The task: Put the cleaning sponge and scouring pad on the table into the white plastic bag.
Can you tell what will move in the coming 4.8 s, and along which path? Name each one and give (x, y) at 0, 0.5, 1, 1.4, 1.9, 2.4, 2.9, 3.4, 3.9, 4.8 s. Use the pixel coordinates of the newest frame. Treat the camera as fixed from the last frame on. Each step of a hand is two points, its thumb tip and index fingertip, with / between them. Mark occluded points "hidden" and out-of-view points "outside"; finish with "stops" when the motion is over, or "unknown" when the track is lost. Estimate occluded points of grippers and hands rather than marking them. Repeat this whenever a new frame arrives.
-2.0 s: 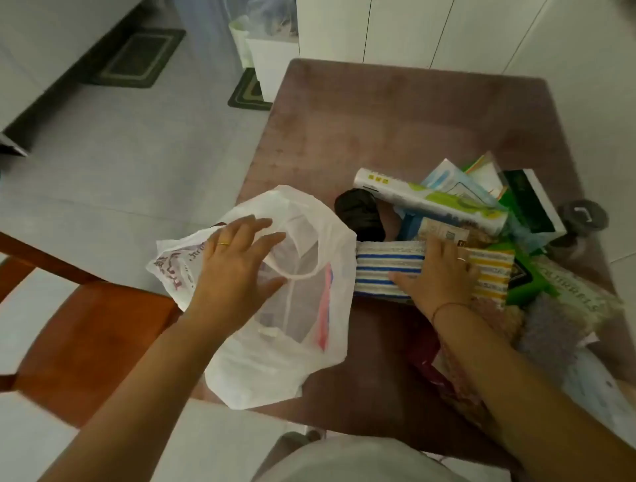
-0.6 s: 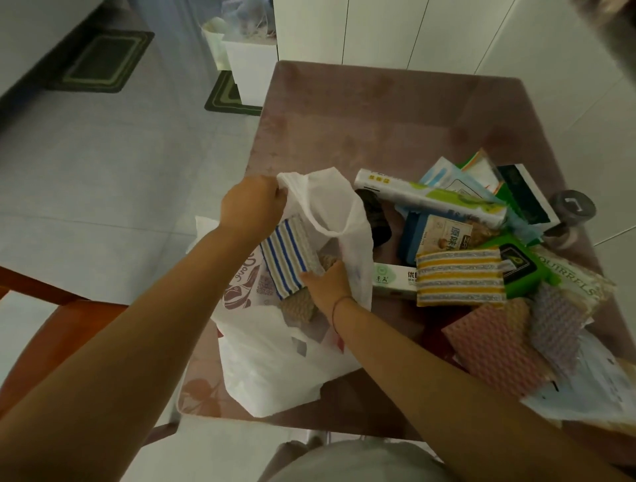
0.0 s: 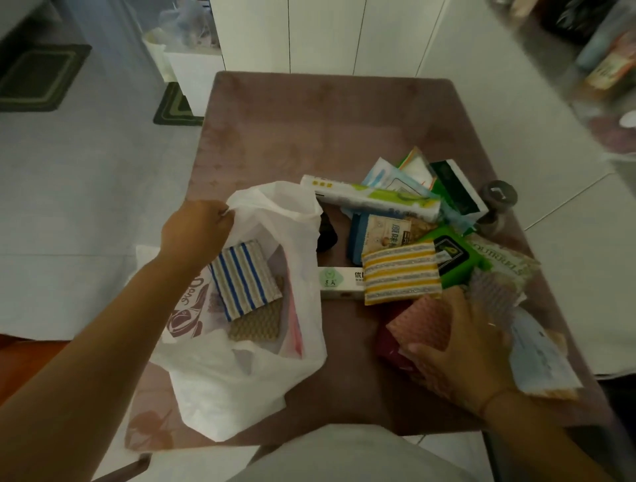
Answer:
white plastic bag: (243, 328) (241, 327) (243, 328) (233, 339) (238, 337) (245, 330) (242, 334) (244, 334) (244, 332) (239, 338)
yellow striped sponge: (401, 273) (401, 273) (371, 272) (255, 280) (218, 265) (218, 271) stops
pink scouring pad: (422, 328) (429, 291) (404, 271) (293, 304) (237, 293) (235, 298) stops
purple-gray scouring pad: (494, 296) (494, 296) (494, 296) (494, 296) (494, 296) (494, 296) (489, 298) (478, 309) (444, 334) (326, 286)
tan scouring pad: (458, 329) (458, 329) (458, 329) (458, 329) (458, 329) (458, 329) (458, 329) (458, 329) (429, 351) (299, 313)
green wipes pack: (450, 255) (450, 255) (450, 255) (450, 255) (450, 255) (448, 257) (436, 261) stops
left hand: (230, 206)/(222, 231) (224, 208)/(219, 223) (225, 209)/(219, 217) (220, 203)/(213, 219) (220, 211)/(216, 216) (248, 202)/(239, 201) (240, 217)/(228, 209) (249, 216)/(235, 212) (249, 218)/(237, 212) (230, 220)/(222, 209)
right hand: (405, 342)/(443, 295) (418, 271)/(424, 277) (390, 252)/(404, 237) (297, 289)/(294, 278) (237, 281)/(269, 251) (391, 273)/(402, 254) (451, 297)/(501, 282) (468, 292)/(489, 281) (430, 328)/(441, 305) (327, 275)/(317, 263)

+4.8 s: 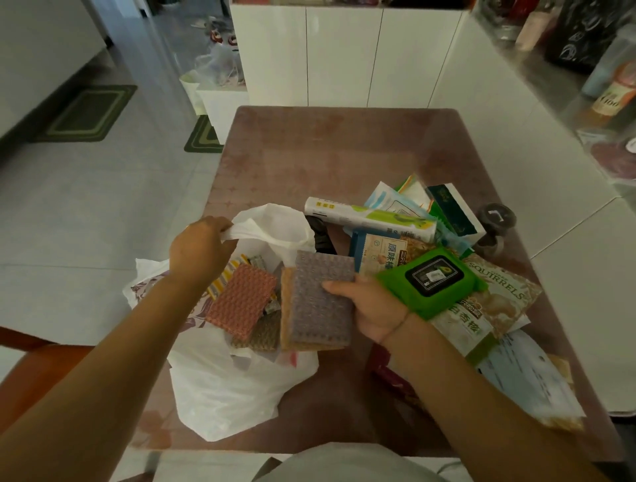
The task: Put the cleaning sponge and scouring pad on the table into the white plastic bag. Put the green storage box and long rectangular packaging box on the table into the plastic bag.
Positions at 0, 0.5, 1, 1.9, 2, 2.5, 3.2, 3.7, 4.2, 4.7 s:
white plastic bag: (238, 343) (240, 341) (239, 320) (246, 308) (246, 307) (243, 305) (240, 305) (240, 310) (242, 319) (240, 319)
purple-gray scouring pad: (322, 298) (248, 280) (261, 274) stops
tan scouring pad: (289, 318) (247, 316) (265, 309) stops
black bag roll: (320, 235) (320, 235) (320, 235) (320, 233) (321, 230) (311, 214) (229, 249) (231, 256) stops
left hand: (237, 234)/(231, 224) (200, 243)/(192, 239) (203, 224)/(197, 248) (204, 229)/(191, 235) (203, 229)/(191, 236) (191, 224)/(188, 247) (187, 204)/(190, 226) (191, 212)/(193, 238) (195, 234)/(190, 246) (199, 242)/(183, 251)
right hand: (321, 287)/(313, 276) (277, 275)/(284, 263) (302, 277)/(299, 264) (293, 239)/(325, 229) (295, 236)/(326, 229) (300, 221)/(325, 198) (227, 236)/(246, 223) (269, 255)/(265, 251) (401, 280)/(454, 260) (408, 271)/(481, 270)

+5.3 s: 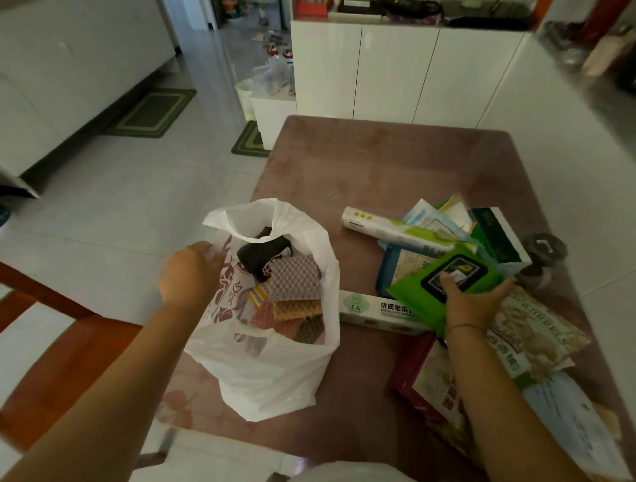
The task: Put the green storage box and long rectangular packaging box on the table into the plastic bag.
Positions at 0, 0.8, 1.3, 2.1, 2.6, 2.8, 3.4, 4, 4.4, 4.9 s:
green wipes pack: (447, 283) (235, 266) (230, 282) (255, 303) stops
long pale green box: (388, 312) (388, 312) (388, 312) (388, 312) (387, 310) (399, 312) (412, 248) (360, 290) (352, 286) (366, 271)
left hand: (219, 246)/(212, 261) (210, 230)/(219, 243) (206, 228)/(215, 245) (221, 247)/(216, 271) (234, 256)/(220, 267) (233, 262)/(222, 271) (224, 254)/(224, 270) (233, 253)/(208, 235) (233, 252)/(209, 236) (222, 247)/(207, 233)
right hand: (439, 273)/(506, 272) (234, 258)/(265, 226) (243, 304)/(261, 252) (361, 268)/(370, 254) (370, 313)/(379, 276) (361, 327)/(367, 291) (392, 219)/(405, 205) (360, 277)/(380, 250) (344, 312)/(362, 276) (367, 270)/(371, 253)

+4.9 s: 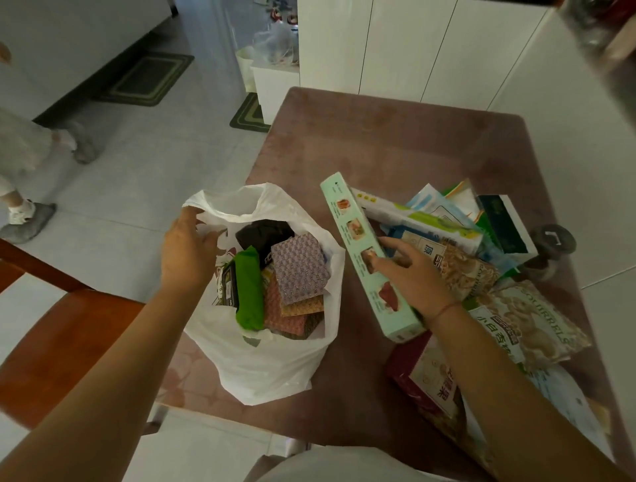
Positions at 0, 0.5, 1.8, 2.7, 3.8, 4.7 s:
white plastic bag: (266, 301) (274, 296) (280, 272) (290, 287) (290, 264) (296, 277)
long pale green box: (371, 258) (431, 340) (277, 260) (258, 263) (269, 244) (269, 244)
blue nut snack bag: (447, 264) (447, 264) (447, 264) (447, 264) (447, 264) (426, 268)
left hand: (218, 226)/(202, 210) (236, 208)/(220, 184) (230, 222)/(207, 206) (233, 199)/(248, 212) (226, 220)/(233, 231) (254, 217)/(257, 239)
right hand: (370, 256)/(375, 238) (429, 334)/(404, 300) (292, 341)/(304, 313) (262, 304)/(271, 248) (310, 372)/(304, 368) (404, 278)/(422, 243)

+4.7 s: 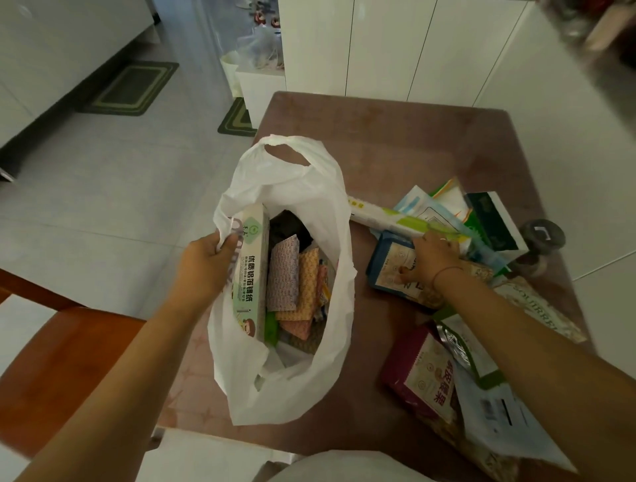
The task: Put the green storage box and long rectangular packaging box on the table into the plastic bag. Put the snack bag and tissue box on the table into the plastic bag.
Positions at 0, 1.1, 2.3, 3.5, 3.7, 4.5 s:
white plastic bag: (283, 288) (279, 285) (285, 296) (285, 300) (281, 303) (274, 286)
blue nut snack bag: (417, 270) (266, 256) (275, 313) stops
white and green wrap roll: (407, 224) (407, 224) (407, 224) (376, 238) (328, 320) (275, 257)
left hand: (236, 230)/(242, 252) (214, 216)/(227, 243) (234, 219)/(246, 231) (225, 224)/(239, 237) (210, 223)/(228, 240) (218, 226)/(235, 244)
right hand: (396, 281)/(412, 245) (279, 234)/(319, 182) (389, 219)/(382, 217) (358, 231)/(354, 234) (302, 305)/(302, 308) (255, 236)/(266, 242)

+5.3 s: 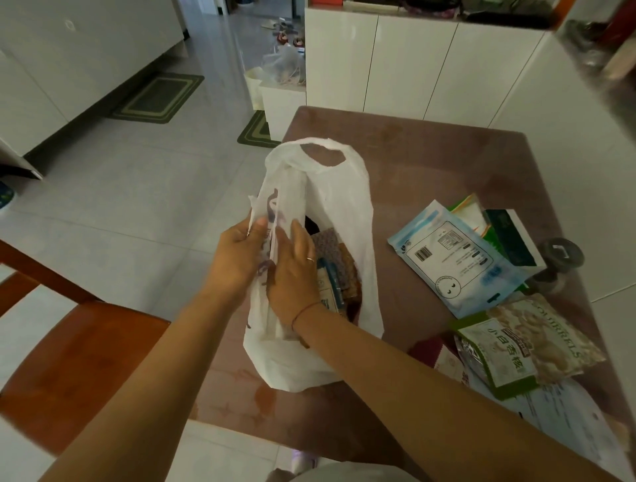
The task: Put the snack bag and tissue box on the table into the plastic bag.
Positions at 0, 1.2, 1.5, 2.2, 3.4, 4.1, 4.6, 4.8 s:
white plastic bag: (313, 273) (314, 278) (310, 275) (314, 285) (313, 285) (317, 279) (325, 279) (327, 280)
blue nut snack bag: (329, 290) (347, 279) (353, 286) (353, 286) (361, 292) (379, 293) (364, 300) (364, 300)
white and green wrap roll: (288, 244) (314, 258) (295, 263) (292, 270) (308, 254) stops
left hand: (263, 213)/(280, 225) (240, 219)/(258, 225) (249, 220)/(267, 237) (258, 226)/(275, 232) (374, 263)/(347, 241) (376, 293)/(367, 251) (317, 224)/(301, 161) (287, 159)/(286, 148)
right hand: (263, 257)/(275, 222) (358, 255)/(363, 250) (299, 266)/(301, 257) (301, 319)/(291, 280) (409, 238)/(419, 261) (412, 235)/(418, 260) (368, 232)/(378, 219) (371, 191)/(388, 207)

